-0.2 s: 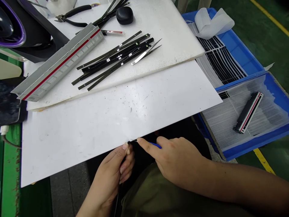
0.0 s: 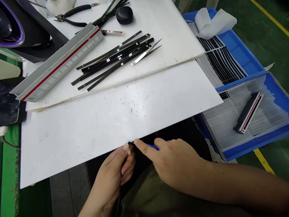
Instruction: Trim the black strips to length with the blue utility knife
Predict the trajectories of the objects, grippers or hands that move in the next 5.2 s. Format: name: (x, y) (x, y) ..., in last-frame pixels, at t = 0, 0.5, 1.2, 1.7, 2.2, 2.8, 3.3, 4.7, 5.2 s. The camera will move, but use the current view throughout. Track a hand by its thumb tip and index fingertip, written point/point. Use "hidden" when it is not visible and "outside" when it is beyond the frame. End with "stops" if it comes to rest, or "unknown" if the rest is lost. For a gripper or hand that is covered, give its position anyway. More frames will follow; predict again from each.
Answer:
thin black strip: (121, 189) (120, 188) (121, 188) (117, 184) (117, 176) (119, 172) stops
left hand: (130, 143)/(131, 158) (130, 143)/(131, 159) (130, 143)/(131, 159) (125, 151)/(129, 160) (127, 145)/(129, 159) stops
right hand: (158, 156)/(137, 141) (156, 158)/(137, 142) (155, 158)/(136, 142) (163, 153)/(138, 139) (157, 155)/(138, 139) (151, 155)/(133, 142) stops

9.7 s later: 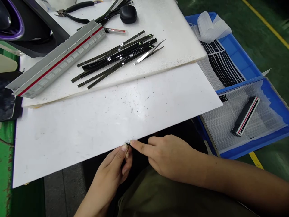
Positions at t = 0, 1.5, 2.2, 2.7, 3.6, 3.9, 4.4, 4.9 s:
blue utility knife: (151, 145) (154, 144) (152, 142) (152, 144) (152, 146) (160, 149) (169, 143) (173, 138)
thin black strip: (122, 169) (119, 169) (120, 166) (119, 167) (120, 168) (110, 176) (113, 188) (104, 192)
left hand: (129, 143)/(128, 165) (127, 144)/(128, 159) (127, 145)/(126, 162) (127, 145)/(126, 162) (127, 143)/(128, 160) (117, 152)/(115, 171) (116, 150)/(115, 166) (116, 150)/(116, 173)
right hand: (150, 155)/(131, 142) (156, 154)/(134, 143) (154, 151)/(133, 143) (156, 154)/(134, 143) (156, 156)/(133, 141) (160, 154)/(148, 139) (167, 149)/(157, 138) (171, 140)/(163, 139)

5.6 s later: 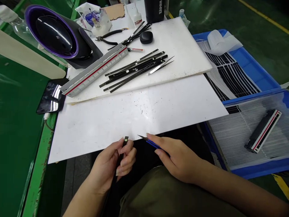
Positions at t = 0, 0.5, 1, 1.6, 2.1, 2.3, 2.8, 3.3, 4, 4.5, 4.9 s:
blue utility knife: (156, 146) (155, 145) (155, 144) (153, 146) (158, 144) (156, 144) (155, 144) (156, 146) (152, 147) (154, 146) (156, 136)
thin black strip: (115, 175) (124, 175) (124, 170) (122, 173) (121, 173) (122, 171) (123, 167) (123, 168) (124, 168) (124, 167) (118, 182)
left hand: (126, 138)/(122, 154) (135, 141)/(134, 157) (132, 139)/(132, 156) (132, 141)/(130, 157) (132, 142)/(132, 156) (132, 140)/(131, 156) (132, 140)/(131, 157) (131, 139)/(131, 156) (131, 139)/(131, 156) (132, 139)/(131, 155) (129, 142)/(127, 160)
right hand: (158, 152)/(146, 136) (153, 151)/(136, 138) (153, 150)/(136, 137) (156, 154)/(138, 139) (157, 150)/(141, 137) (155, 151)/(138, 138) (154, 151)/(138, 138) (156, 154)/(139, 139) (155, 154)/(138, 139) (155, 153)/(137, 137) (159, 142)/(140, 129)

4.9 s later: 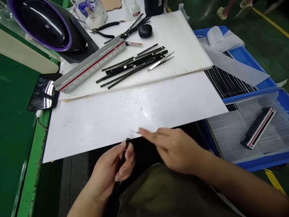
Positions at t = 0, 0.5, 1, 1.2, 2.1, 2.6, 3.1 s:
blue utility knife: (156, 134) (165, 104) (169, 107) stops
thin black strip: (118, 181) (135, 188) (155, 152) (152, 143) (171, 113) (173, 105) (180, 80)
grey model train shell with red stripe: (91, 66) (91, 66) (91, 66) (91, 66) (67, 70) (144, 89) (160, 86)
left hand: (128, 141)/(127, 159) (145, 138)/(160, 150) (160, 138)/(171, 153) (160, 137)/(164, 160) (35, 98)/(37, 96) (66, 144)/(71, 121) (80, 136)/(85, 118)
right hand: (160, 140)/(139, 127) (165, 108)/(152, 103) (160, 133)/(155, 135) (159, 134)/(159, 142) (217, 93)/(216, 91) unknown

